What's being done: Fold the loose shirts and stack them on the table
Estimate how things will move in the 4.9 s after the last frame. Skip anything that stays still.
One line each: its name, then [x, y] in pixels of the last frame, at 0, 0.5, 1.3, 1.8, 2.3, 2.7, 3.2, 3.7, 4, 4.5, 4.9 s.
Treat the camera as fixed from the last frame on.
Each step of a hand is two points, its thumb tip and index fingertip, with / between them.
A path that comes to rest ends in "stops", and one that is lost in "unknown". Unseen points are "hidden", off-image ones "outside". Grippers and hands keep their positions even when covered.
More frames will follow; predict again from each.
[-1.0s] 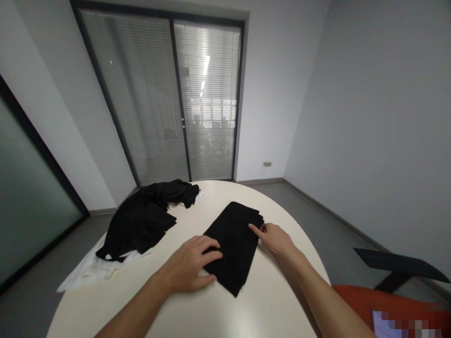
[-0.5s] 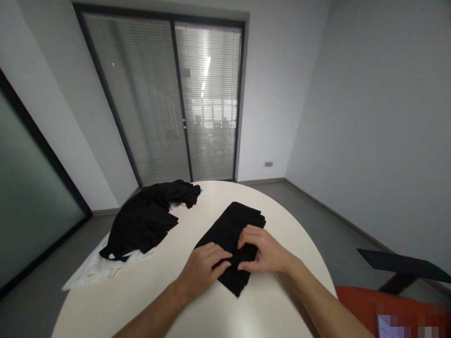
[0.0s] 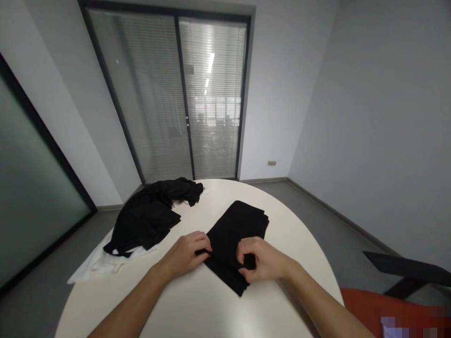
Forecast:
folded black shirt: [234, 242] [235, 242] [252, 236] [265, 214] [276, 204] [279, 203] stops
black Nike T-shirt: [148, 215] [148, 215] [148, 215] [148, 215] [148, 215] [148, 215] [148, 215] [148, 207] [152, 205] [189, 221] [207, 239]
left hand: [208, 254]/[211, 255] [210, 252]/[215, 237] [224, 277]/[238, 256] [214, 252]/[222, 240] [213, 249]/[221, 240] [213, 250]/[221, 242] [207, 240]/[213, 231] [152, 220]/[147, 213] [157, 216]/[159, 206] [200, 239]/[212, 227] [218, 261]/[228, 256]
right hand: [244, 272]/[243, 270] [260, 221]/[270, 241] [263, 213]/[264, 217] [270, 199]/[272, 200] [260, 202]/[262, 194] [258, 207]/[251, 199] [254, 207]/[252, 200] [249, 215]/[247, 209] [249, 216]/[246, 209] [248, 217]/[245, 210] [220, 233]/[216, 222]

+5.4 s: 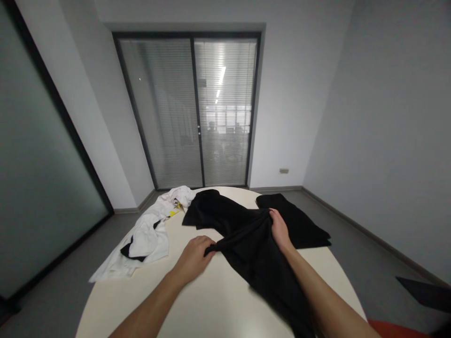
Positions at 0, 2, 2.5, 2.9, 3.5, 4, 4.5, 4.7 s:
black Nike T-shirt: [250, 246] [261, 271] [263, 263] [254, 262] [245, 273] [234, 267] [232, 266] [228, 262]
left hand: [214, 252]/[217, 246] [235, 269]/[236, 244] [228, 259]/[233, 239] [208, 236]/[213, 223] [203, 248]/[207, 224] [177, 221]/[171, 212] [202, 248]/[203, 243] [194, 235]/[196, 235]

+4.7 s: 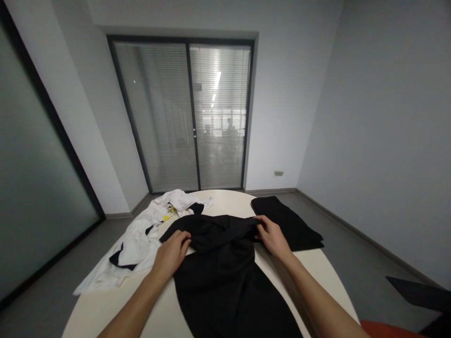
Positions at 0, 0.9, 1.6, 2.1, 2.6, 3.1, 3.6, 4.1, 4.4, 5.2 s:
black Nike T-shirt: [222, 268] [212, 257] [214, 247] [211, 245] [212, 254] [215, 247] [221, 263] [227, 273] [228, 271] [229, 277]
left hand: [187, 240]/[189, 240] [189, 237]/[180, 221] [172, 224]/[166, 221] [169, 227]/[159, 213] [193, 248]/[190, 232] [178, 248]/[193, 235] [214, 288]/[218, 281] [223, 303]/[232, 273] [224, 322]/[231, 296] [212, 260]/[212, 254]
right hand: [258, 224]/[253, 220] [239, 244]/[232, 235] [255, 246]/[243, 229] [255, 232]/[248, 227] [261, 261]/[245, 234] [266, 224]/[257, 217] [264, 255]/[251, 248] [287, 278]/[256, 247] [269, 235]/[259, 228] [259, 222]/[258, 223]

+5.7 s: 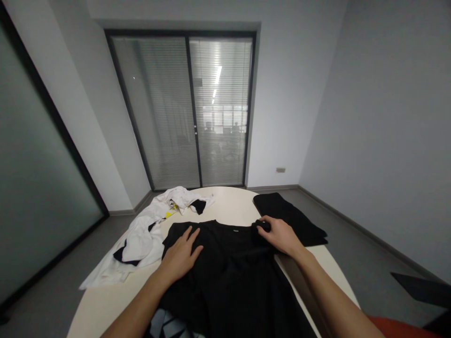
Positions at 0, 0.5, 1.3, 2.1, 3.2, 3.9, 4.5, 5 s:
black Nike T-shirt: [229, 280] [227, 276] [225, 254] [227, 252] [228, 253] [218, 244] [213, 242] [211, 243]
left hand: [200, 245]/[199, 229] [187, 239]/[188, 229] [191, 198]/[188, 184] [218, 235]/[214, 223] [262, 306]/[265, 276] [247, 279]/[247, 252] [249, 280]/[248, 253] [247, 276]/[249, 251]
right hand: [260, 226]/[259, 223] [265, 220]/[263, 217] [263, 192]/[263, 189] [268, 207]/[273, 204] [264, 205]/[263, 202] [237, 200]/[238, 195] [214, 201]/[215, 198] [206, 198]/[206, 197]

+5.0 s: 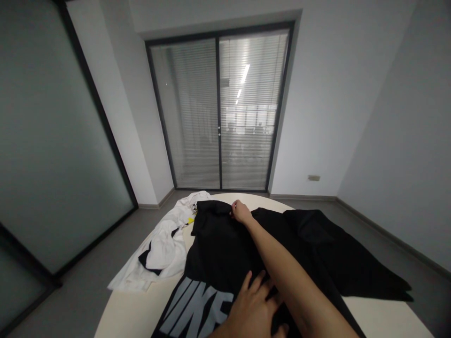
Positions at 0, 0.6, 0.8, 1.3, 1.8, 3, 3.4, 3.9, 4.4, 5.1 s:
black Nike T-shirt: [238, 265] [245, 269] [253, 273] [258, 284] [249, 287] [248, 283] [247, 285] [250, 286] [248, 290] [242, 288]
left hand: [292, 332]/[291, 292] [262, 294]/[253, 261] [262, 293]/[253, 261] [262, 295]/[253, 263] [248, 302]/[245, 268] [282, 319]/[276, 279] [281, 320]/[277, 280] outside/[303, 306] outside outside
right hand: [231, 207]/[231, 206] [257, 212]/[254, 208] [295, 211]/[299, 207] [317, 226]/[316, 226] [319, 237]/[316, 226] [313, 266]/[291, 253] [290, 259]/[284, 243] [307, 255]/[302, 248] [312, 258]/[306, 250] [300, 252]/[300, 245]

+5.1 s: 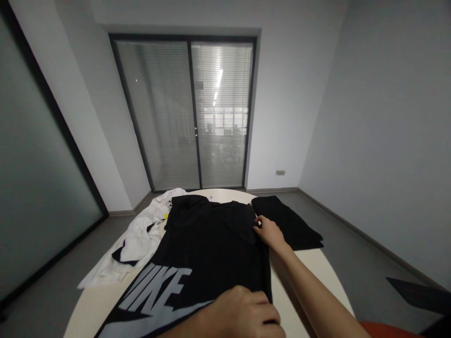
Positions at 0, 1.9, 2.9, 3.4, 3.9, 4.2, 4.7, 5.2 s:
black Nike T-shirt: [210, 259] [214, 261] [217, 261] [216, 260] [215, 261] [215, 262] [220, 262] [219, 262]
left hand: [274, 337]/[274, 332] outside [249, 312]/[254, 273] [247, 311]/[250, 272] [249, 317]/[253, 274] [252, 314]/[253, 272] [263, 316]/[258, 269] [180, 225]/[176, 215]
right hand: [256, 226]/[257, 222] [239, 227]/[233, 220] [239, 221]/[238, 219] [238, 212]/[238, 208] [233, 219]/[239, 213] [230, 216]/[237, 212] [233, 220]/[239, 214] [234, 220]/[240, 214]

